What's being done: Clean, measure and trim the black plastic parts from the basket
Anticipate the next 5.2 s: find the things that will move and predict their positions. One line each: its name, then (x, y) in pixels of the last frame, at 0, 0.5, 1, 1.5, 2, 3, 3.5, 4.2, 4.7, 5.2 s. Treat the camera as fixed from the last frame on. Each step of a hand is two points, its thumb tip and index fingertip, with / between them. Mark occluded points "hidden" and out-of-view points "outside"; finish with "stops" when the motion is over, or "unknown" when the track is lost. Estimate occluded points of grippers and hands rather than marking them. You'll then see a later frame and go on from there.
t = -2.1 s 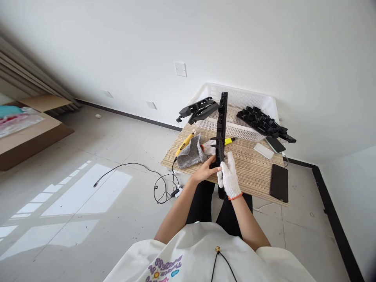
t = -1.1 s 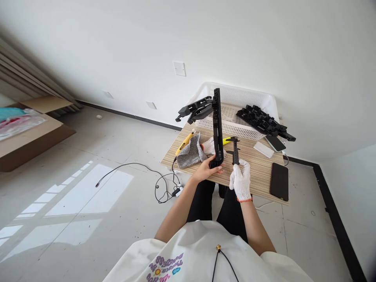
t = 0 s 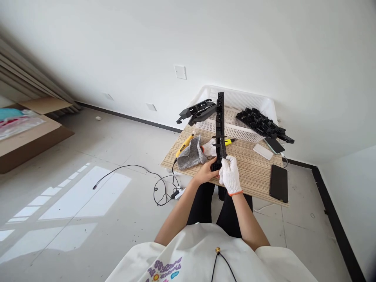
black caliper: (223, 150) (222, 151) (222, 151) (223, 152) (229, 115) (224, 117) (222, 116) (237, 106) (250, 152) (235, 161)
right hand: (224, 159)/(224, 159) (224, 160)/(223, 158) (223, 160)/(224, 158) (224, 160)/(226, 155) (228, 127)/(231, 124) (224, 125)/(228, 126) (222, 125)/(224, 125) (234, 128)/(234, 122) (250, 164)/(250, 168) (239, 167)/(242, 166)

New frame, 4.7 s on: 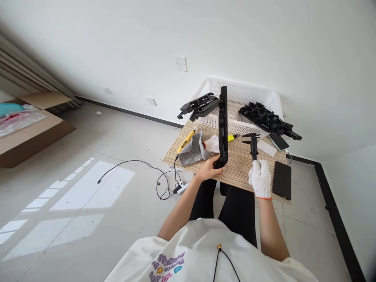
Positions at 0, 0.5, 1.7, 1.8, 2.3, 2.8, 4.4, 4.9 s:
long black plastic part: (223, 127) (223, 127) (223, 127) (223, 127) (225, 126) (225, 126) (176, 171) (182, 132)
black caliper: (254, 149) (238, 157) (254, 153) stops
left hand: (227, 170)/(227, 158) (227, 169)/(227, 158) (227, 168)/(226, 159) (227, 168)/(226, 159) (225, 170)/(222, 151) (225, 171)/(225, 152) (140, 148)/(174, 171) unknown
right hand: (254, 161)/(253, 165) (242, 164)/(245, 163) (235, 150)/(234, 147) (234, 151)/(233, 147) (219, 166)/(228, 153) (216, 168)/(227, 151) (228, 174)/(226, 173) (235, 168)/(244, 154)

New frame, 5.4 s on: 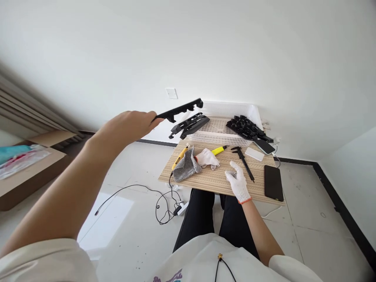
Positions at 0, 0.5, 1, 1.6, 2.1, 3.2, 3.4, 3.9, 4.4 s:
long black plastic part: (173, 113) (195, 121) (195, 109) (196, 117) (199, 117) (195, 117) (196, 117) (184, 110) (190, 115)
left hand: (161, 119)/(152, 125) (182, 122)/(186, 124) (183, 113)/(186, 113) (188, 121)/(186, 125) (195, 126)/(191, 126) (193, 120)/(188, 120) (190, 114)/(186, 116) (172, 109)/(173, 112) (184, 115)/(182, 116)
right hand: (228, 173)/(231, 163) (228, 172)/(229, 165) (227, 172)/(228, 167) (227, 172)/(226, 169) stops

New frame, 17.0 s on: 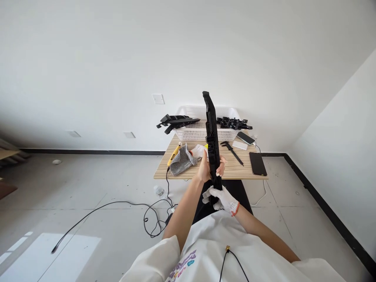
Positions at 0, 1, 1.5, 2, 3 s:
long black plastic part: (213, 145) (213, 165) (226, 155) (217, 161) (214, 166)
left hand: (206, 149)/(226, 163) (218, 183)/(217, 190) (237, 196)/(237, 190) (225, 184)/(223, 191) (219, 180)/(222, 188)

